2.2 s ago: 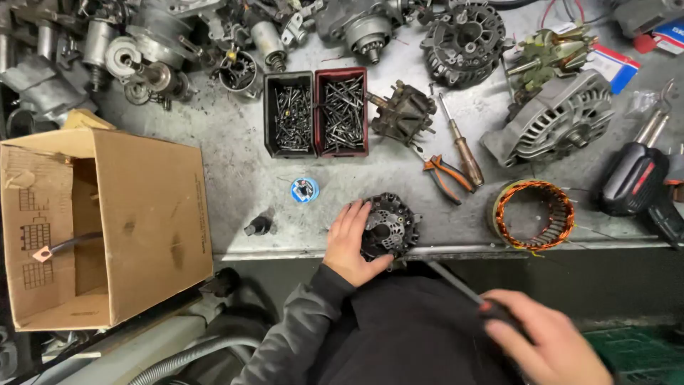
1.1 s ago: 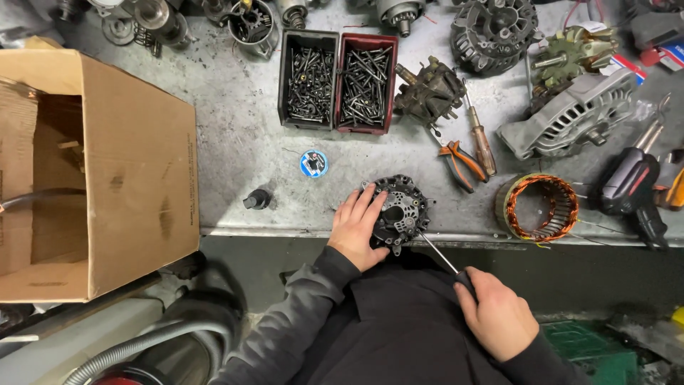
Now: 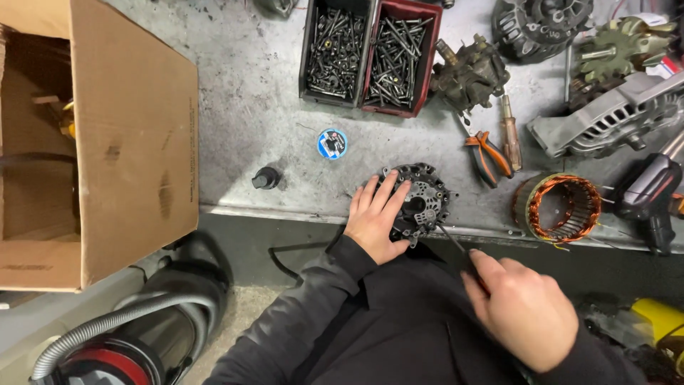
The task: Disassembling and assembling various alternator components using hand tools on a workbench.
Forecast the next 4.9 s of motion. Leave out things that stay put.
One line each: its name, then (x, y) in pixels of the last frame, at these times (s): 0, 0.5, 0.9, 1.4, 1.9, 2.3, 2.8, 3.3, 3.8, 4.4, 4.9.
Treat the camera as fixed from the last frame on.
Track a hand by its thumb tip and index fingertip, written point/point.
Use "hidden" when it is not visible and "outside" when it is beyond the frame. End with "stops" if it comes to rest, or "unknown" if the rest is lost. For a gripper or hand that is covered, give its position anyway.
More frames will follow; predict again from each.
screwdriver with black and red handle: (468, 257) (466, 234) (530, 219) (507, 144) (510, 138) stops
left hand: (406, 244)/(408, 182) (404, 244)/(406, 183) (406, 244)/(408, 183) (405, 244)/(408, 186) (415, 253)/(411, 187) (446, 261)/(441, 186) (579, 361)/(572, 326) (544, 383)/(549, 357) outside outside outside
right hand: (464, 272)/(480, 257) (491, 256)/(477, 244) (512, 242)/(520, 227) (491, 167)/(506, 151) (486, 262)/(496, 257) (493, 316)/(499, 306) (544, 347)/(552, 332) (501, 362)/(504, 350) outside outside outside

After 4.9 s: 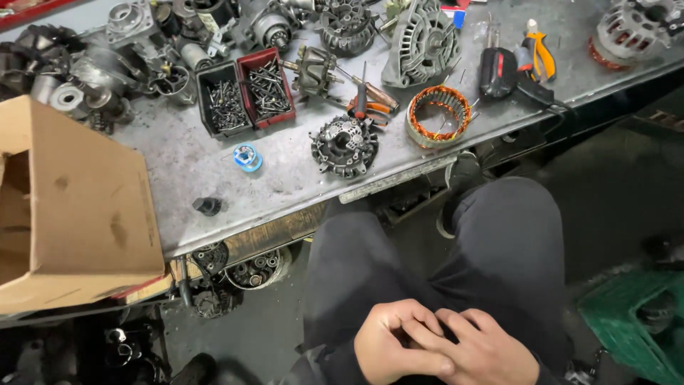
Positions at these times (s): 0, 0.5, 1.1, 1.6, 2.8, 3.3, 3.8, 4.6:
yellow-handled cutting pliers: (538, 49) (538, 49) (538, 49) (538, 49) (538, 49) (538, 49) (541, 44) outside
left hand: (443, 367)/(436, 338) (447, 338)/(439, 308) outside/(401, 368) outside (421, 335)/(421, 332) unknown
right hand: (439, 357)/(428, 333) (452, 320)/(431, 294) (425, 365)/(395, 331) outside (514, 332)/(508, 322) (537, 53)/(558, 40) (535, 55)/(557, 58) outside

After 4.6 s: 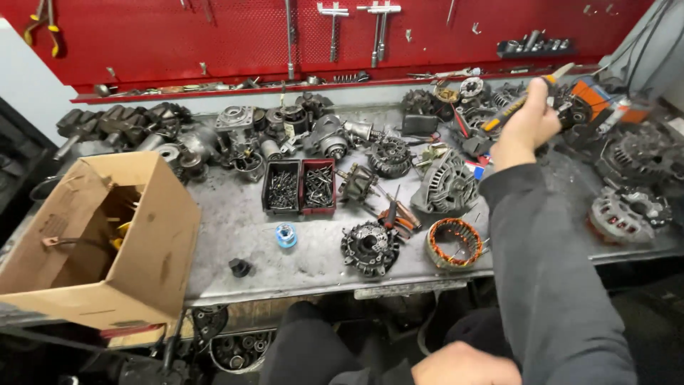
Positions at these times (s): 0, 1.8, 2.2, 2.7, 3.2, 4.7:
yellow-handled cutting pliers: (531, 94) outside (441, 353) outside outside outside
stator ring with copper windings: (454, 244) (454, 244) (468, 257) (492, 295) (545, 336) (522, 315)
left hand: (507, 365)/(491, 365) (446, 277)/(452, 249) (451, 282)/(452, 270) (494, 345)/(490, 312) (543, 380)/(550, 350) (550, 357)/(532, 329)
right hand: (539, 81)/(523, 95) outside (420, 381)/(413, 352) outside outside (578, 382)/(589, 373)

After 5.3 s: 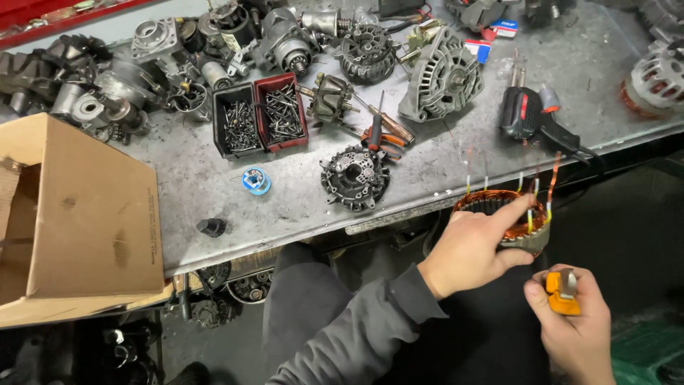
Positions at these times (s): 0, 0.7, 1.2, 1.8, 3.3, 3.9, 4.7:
yellow-handled cutting pliers: (562, 292) (600, 323) (592, 305) (580, 297) (602, 232) (599, 226) (590, 219)
stator ring with copper windings: (502, 222) (502, 232) (502, 228) (503, 232) (504, 238) (499, 239) (498, 237)
left hand: (531, 260)/(529, 200) (537, 271)/(529, 260) (542, 265)/(529, 255) (542, 264)/(540, 253) (540, 218)/(542, 226) (538, 214)/(540, 228) (540, 219)/(540, 210)
right hand: (531, 285)/(547, 274) (562, 301)/(580, 301) (555, 289)/(572, 290) (547, 285)/(564, 280) (619, 256)/(613, 199) (622, 249)/(605, 191) (620, 245)/(611, 197)

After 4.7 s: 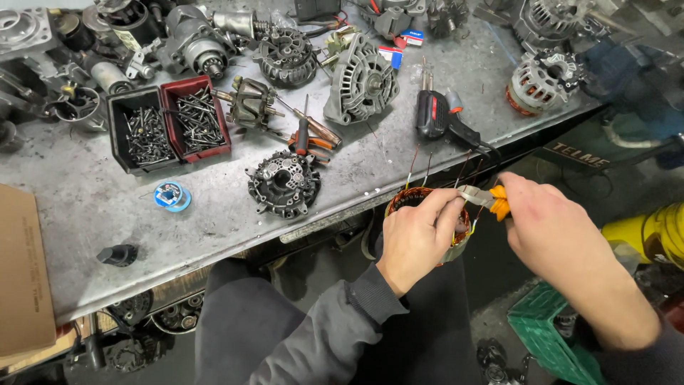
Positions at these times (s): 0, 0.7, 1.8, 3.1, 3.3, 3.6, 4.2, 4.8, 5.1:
yellow-handled cutting pliers: (496, 201) (498, 198) (527, 191) (510, 160) (509, 158) (506, 158) (506, 160) (495, 148) (492, 151)
left hand: (460, 204)/(459, 197) (459, 206)/(460, 195) (492, 202)/(483, 197) (486, 203)/(470, 205) stops
right hand: (519, 220)/(509, 181) (517, 215)/(515, 196) (533, 204)/(530, 176) (526, 175)/(508, 146) (526, 172)/(511, 144) (522, 170)/(508, 146) (495, 168)/(511, 153) (508, 158)/(496, 137) (503, 160)/(491, 139)

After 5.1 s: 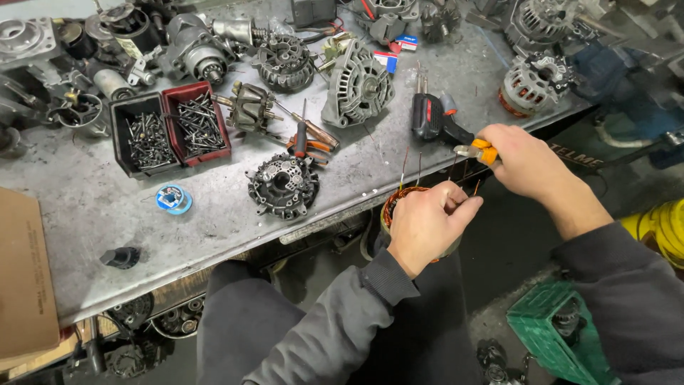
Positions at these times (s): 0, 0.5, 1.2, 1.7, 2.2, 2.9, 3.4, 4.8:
yellow-handled cutting pliers: (483, 152) (484, 153) (487, 132) (472, 163) (490, 171) (497, 175) (506, 166) (494, 178)
stator ring with copper windings: (420, 224) (420, 222) (417, 219) (432, 235) (441, 241) stops
left hand: (477, 203)/(461, 206) (478, 202)/(460, 205) (463, 216)/(434, 192) (467, 267)/(455, 252) (470, 266)/(441, 272) (470, 263)/(441, 271) (464, 258)/(441, 269) (463, 257)/(441, 268)
right hand: (494, 161)/(482, 141) (492, 162)/(484, 141) (474, 143)/(487, 124) (468, 179)/(465, 153) (488, 181)/(484, 152) (473, 181)/(490, 162) (503, 173)/(497, 149) (491, 180)/(481, 161)

